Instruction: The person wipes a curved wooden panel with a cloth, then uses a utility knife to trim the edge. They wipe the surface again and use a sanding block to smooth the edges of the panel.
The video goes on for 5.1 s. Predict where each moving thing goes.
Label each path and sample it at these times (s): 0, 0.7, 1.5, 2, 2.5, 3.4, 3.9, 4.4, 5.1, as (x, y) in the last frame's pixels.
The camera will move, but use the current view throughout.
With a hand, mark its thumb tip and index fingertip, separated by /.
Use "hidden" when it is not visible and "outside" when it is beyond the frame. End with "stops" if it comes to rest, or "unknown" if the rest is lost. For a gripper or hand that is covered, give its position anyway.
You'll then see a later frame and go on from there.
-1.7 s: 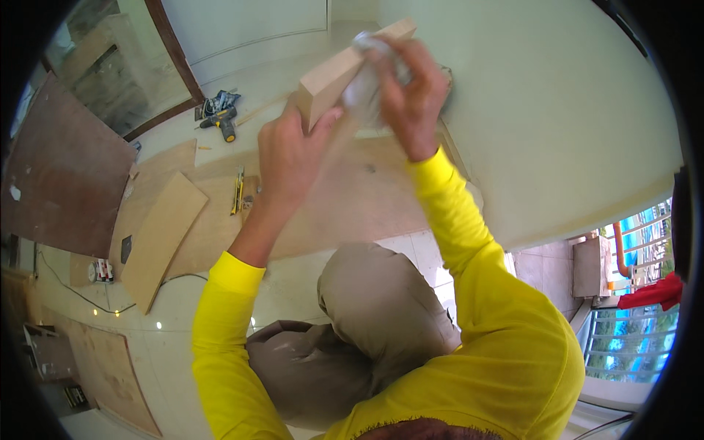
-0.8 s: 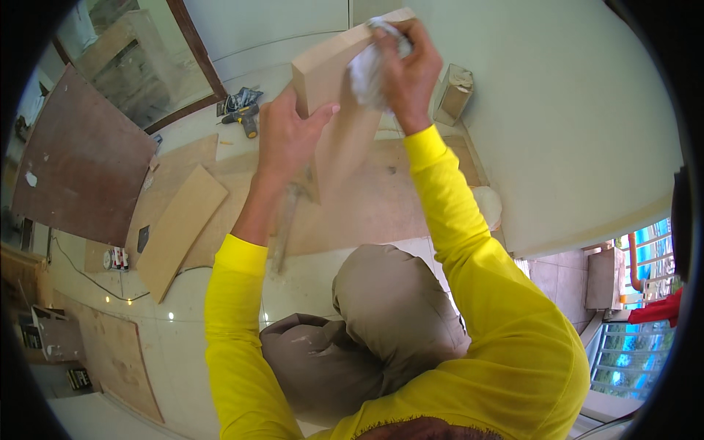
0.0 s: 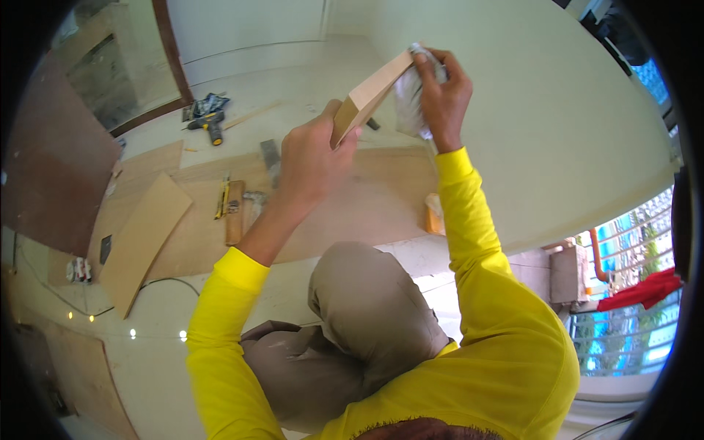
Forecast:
light wooden panel: (357, 115) (366, 157) (383, 168) (376, 170) (374, 174) (365, 171) (379, 176) (410, 193) (410, 209)
white cloth: (411, 97) (465, 136) (494, 141) (521, 137) (490, 181) (447, 215) (459, 225) (472, 265) (518, 279)
left hand: (359, 130)/(344, 116) (387, 177)/(397, 144) (400, 179)/(411, 162) (400, 180)/(408, 166) (393, 183)/(404, 168) (386, 181)/(396, 158) (413, 204)/(458, 167) (436, 230)/(481, 211) (395, 238)/(410, 219)
right hand: (419, 57)/(422, 53) (467, 110)/(466, 107) (492, 107)/(485, 101) (528, 101)/(524, 94) (491, 137)/(480, 124) (439, 178)/(430, 152) (471, 160)/(446, 157) (494, 198)/(472, 187) (521, 225)/(505, 218)

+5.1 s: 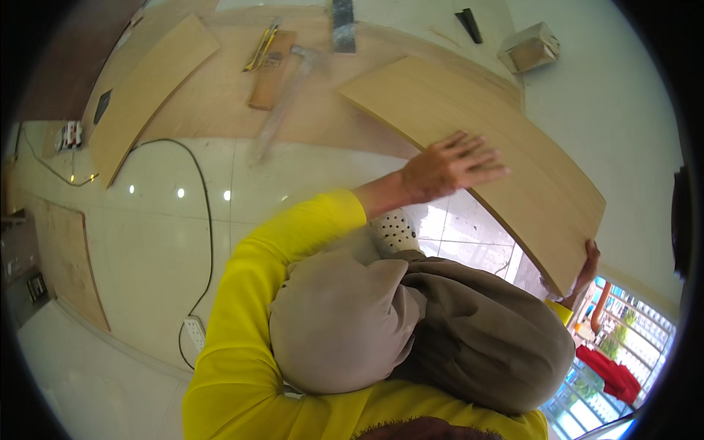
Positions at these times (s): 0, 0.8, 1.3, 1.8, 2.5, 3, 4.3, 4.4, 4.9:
light wooden panel: (489, 148) (270, 155) (283, 180) (292, 191) (253, 162) (246, 153) (270, 151) stops
white cloth: (553, 288) (451, 126) (451, 116) stops
dark gray folded sandpaper: (470, 25) (470, 25) (470, 25) (466, 24) (395, 81) (377, 81) (346, 89) (342, 89) (336, 92)
left hand: (477, 179)/(508, 168) (210, 207)/(241, 168) (228, 233)/(248, 197) (242, 233)/(253, 196) (209, 199)/(216, 167) (264, 147)/(264, 118) (259, 181)/(281, 141) stops
right hand: (589, 244)/(576, 223) (431, 100)/(434, 96) (468, 44)/(488, 35) (467, 38)/(479, 35) (385, 110)/(387, 96) (371, 101)/(374, 83) (343, 107)/(341, 100) (339, 107)/(336, 96) (335, 110)/(327, 92)

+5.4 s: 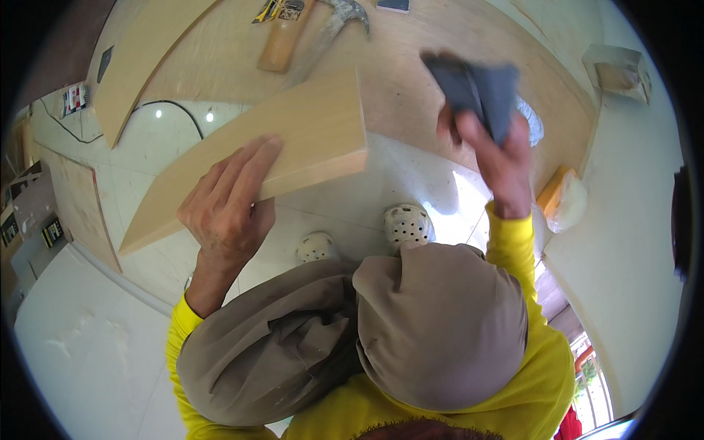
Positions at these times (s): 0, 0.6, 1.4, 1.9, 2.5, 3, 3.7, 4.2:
light wooden panel: (259, 148) (263, 151) (263, 150) (264, 151) (263, 147) (248, 117) (242, 122) (234, 145)
dark gray folded sandpaper: (479, 93) (376, 85) (374, 77) (395, 58) (415, 74) (367, 44) (397, 60) (356, 91)
left hand: (246, 187)/(272, 141) (250, 181)/(272, 143) (256, 177)/(277, 144) (247, 182)/(274, 145) (249, 164)/(265, 130) (248, 127)/(246, 101) (244, 131)/(240, 104) (244, 159)/(247, 127)
right hand: (445, 115)/(434, 92) (379, 102)/(364, 79) (377, 90)/(365, 72) (391, 74)/(386, 53) (397, 88)/(403, 61) (357, 61)/(363, 26) (371, 89)/(369, 41) (369, 99)/(342, 64)

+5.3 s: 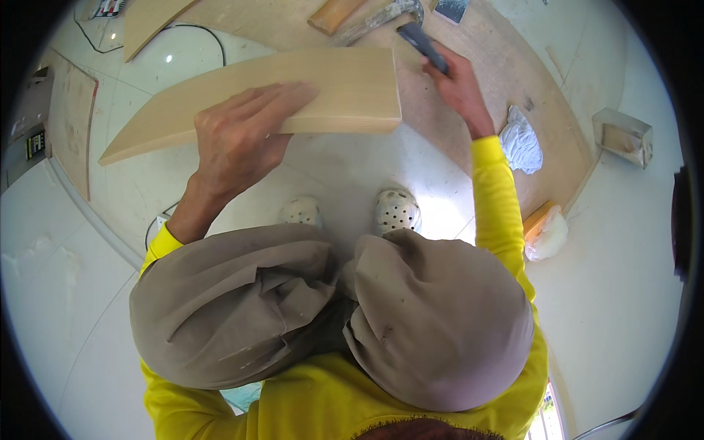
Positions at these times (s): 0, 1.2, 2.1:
light wooden panel: (264, 99) (271, 101) (275, 113)
dark gray folded sandpaper: (421, 45) (496, 150) (491, 74)
left hand: (276, 118)/(309, 88) (281, 120)/(314, 95) (281, 153)/(313, 125)
right hand: (420, 61)/(416, 44) (469, 152)/(460, 124) (404, 113)/(381, 100)

